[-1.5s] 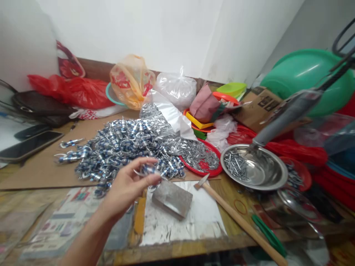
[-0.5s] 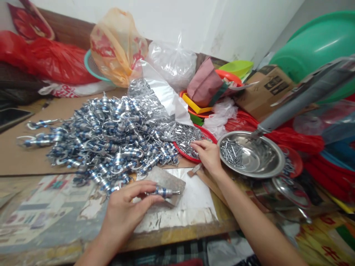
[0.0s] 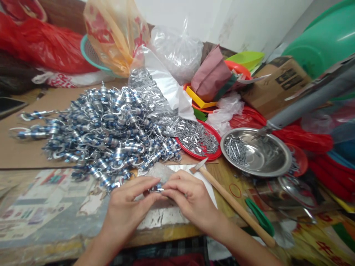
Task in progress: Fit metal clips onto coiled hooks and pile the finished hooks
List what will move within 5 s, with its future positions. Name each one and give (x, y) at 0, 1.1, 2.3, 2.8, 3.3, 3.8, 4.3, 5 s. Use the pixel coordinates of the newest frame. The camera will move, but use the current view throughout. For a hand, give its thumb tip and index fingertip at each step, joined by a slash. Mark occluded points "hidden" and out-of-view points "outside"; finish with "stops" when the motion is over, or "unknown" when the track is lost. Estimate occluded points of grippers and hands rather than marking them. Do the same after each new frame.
blue and silver coiled hook: (156, 188) (162, 207) (165, 201) (165, 201) (165, 201) (165, 200) (165, 200) (167, 203)
hammer with wooden handle: (229, 198) (229, 198) (229, 198) (229, 198) (229, 198) (222, 192) (211, 205) (216, 200)
left hand: (160, 191)/(161, 183) (160, 197)/(161, 200) (166, 202)/(151, 175) (166, 203)/(152, 176) (167, 203)/(153, 176) (166, 201)/(152, 176) (168, 202)/(152, 175) (161, 196)/(163, 197)
right hand: (165, 188)/(161, 194) (173, 206)/(163, 207) (182, 172)/(174, 174) (165, 195)/(161, 197) (184, 177)/(178, 175) (211, 194)/(207, 174) (201, 208)/(183, 189) (196, 147)/(196, 145)

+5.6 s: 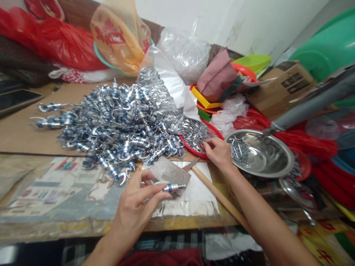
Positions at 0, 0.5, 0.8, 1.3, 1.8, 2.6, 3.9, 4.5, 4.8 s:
blue and silver coiled hook: (171, 188) (165, 184) (166, 185) (169, 188) stops
left hand: (167, 191)/(169, 186) (165, 187)/(165, 175) (163, 188)/(170, 183) (163, 184)/(164, 187) (166, 185)/(165, 181) (166, 190)/(162, 186) (162, 190)/(153, 179) (163, 189)/(152, 178) (163, 189)/(161, 184)
right hand: (203, 143)/(202, 146) (180, 180)/(166, 182) (179, 184)/(164, 186) (183, 197)/(172, 193) (185, 194)/(170, 192) (205, 145)/(199, 139) (203, 182)/(202, 174) (202, 202)/(186, 180) (203, 183)/(198, 169)

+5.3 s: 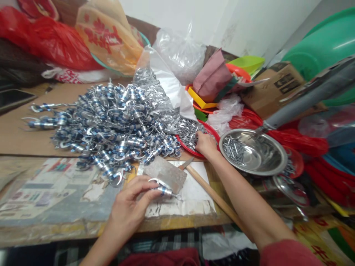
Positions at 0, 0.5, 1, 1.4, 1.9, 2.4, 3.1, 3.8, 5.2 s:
blue and silver coiled hook: (164, 190) (159, 181) (160, 185) (158, 190) (163, 188) (161, 187) (161, 188) (158, 186) (162, 190)
left hand: (156, 189)/(158, 189) (159, 185)/(158, 174) (156, 182)/(159, 186) (156, 183)/(160, 187) (166, 187)/(153, 168) (164, 189)/(148, 168) (163, 189)/(150, 170) stops
right hand: (198, 143)/(195, 136) (166, 178)/(159, 180) (171, 197)/(160, 193) (173, 192)/(161, 191) (203, 148)/(195, 141) (201, 146)/(192, 139) (199, 146)/(194, 143) (167, 185)/(159, 186) (152, 184)/(149, 183)

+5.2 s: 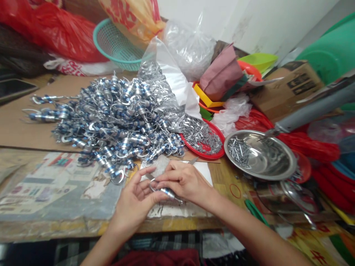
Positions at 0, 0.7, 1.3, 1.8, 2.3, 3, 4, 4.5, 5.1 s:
blue and silver coiled hook: (167, 192) (165, 190) (164, 190) (97, 190) (16, 190) stops
blue and silver coiled hook: (86, 159) (86, 159) (86, 159) (86, 159) (80, 154) (172, 184) (167, 184) (169, 189) (167, 197)
hammer with wooden handle: (217, 194) (218, 193) (215, 206) (215, 189) stops
right hand: (156, 184)/(152, 183) (206, 191)/(199, 176) (204, 204)/(184, 183) (202, 182)/(199, 169) (198, 143)/(198, 141) (201, 141)/(199, 141) (173, 186)/(175, 177) (177, 204)/(167, 200) (178, 200)/(169, 197)

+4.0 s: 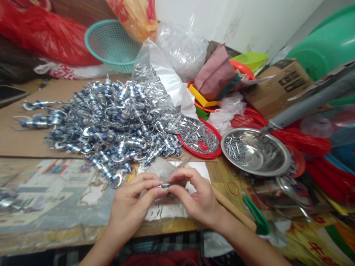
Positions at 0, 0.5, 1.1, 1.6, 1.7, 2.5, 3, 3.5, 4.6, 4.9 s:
blue and silver coiled hook: (165, 186) (167, 192) (165, 200) (168, 191) (169, 194) (168, 193) stops
left hand: (161, 188)/(165, 188) (160, 192)/(163, 192) (163, 192)/(164, 195) (165, 190)/(151, 172) (166, 190)/(152, 173) (166, 193)/(147, 177) stops
right hand: (171, 188)/(172, 179) (175, 206)/(165, 202) (177, 202)/(167, 200) (188, 134)/(184, 133) (184, 126)/(181, 121) (202, 132)/(200, 131) (203, 135)/(201, 128) (204, 137)/(203, 130) (202, 140)/(198, 141) (235, 146)/(231, 143)

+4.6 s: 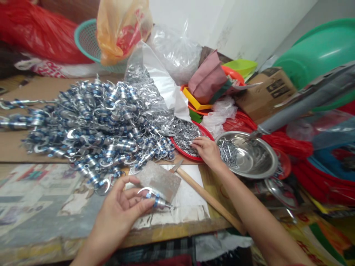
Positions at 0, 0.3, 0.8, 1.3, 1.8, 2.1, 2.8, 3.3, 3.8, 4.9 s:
left hand: (155, 198)/(138, 182) (155, 198)/(138, 182) (156, 198)/(138, 183) (155, 200)/(138, 182) (155, 200)/(138, 182) (154, 200)/(138, 183) (155, 200)/(138, 182) (155, 200)/(138, 183) (155, 199)/(139, 182) (156, 200)/(147, 189)
right hand: (195, 143)/(191, 144) (227, 149)/(223, 146) (201, 142)/(197, 142) (160, 194)/(151, 196) (166, 197)/(152, 197) (161, 188)/(150, 182) (162, 182)/(156, 186) (148, 189)/(143, 188) (198, 190)/(196, 183) (191, 161)/(185, 156)

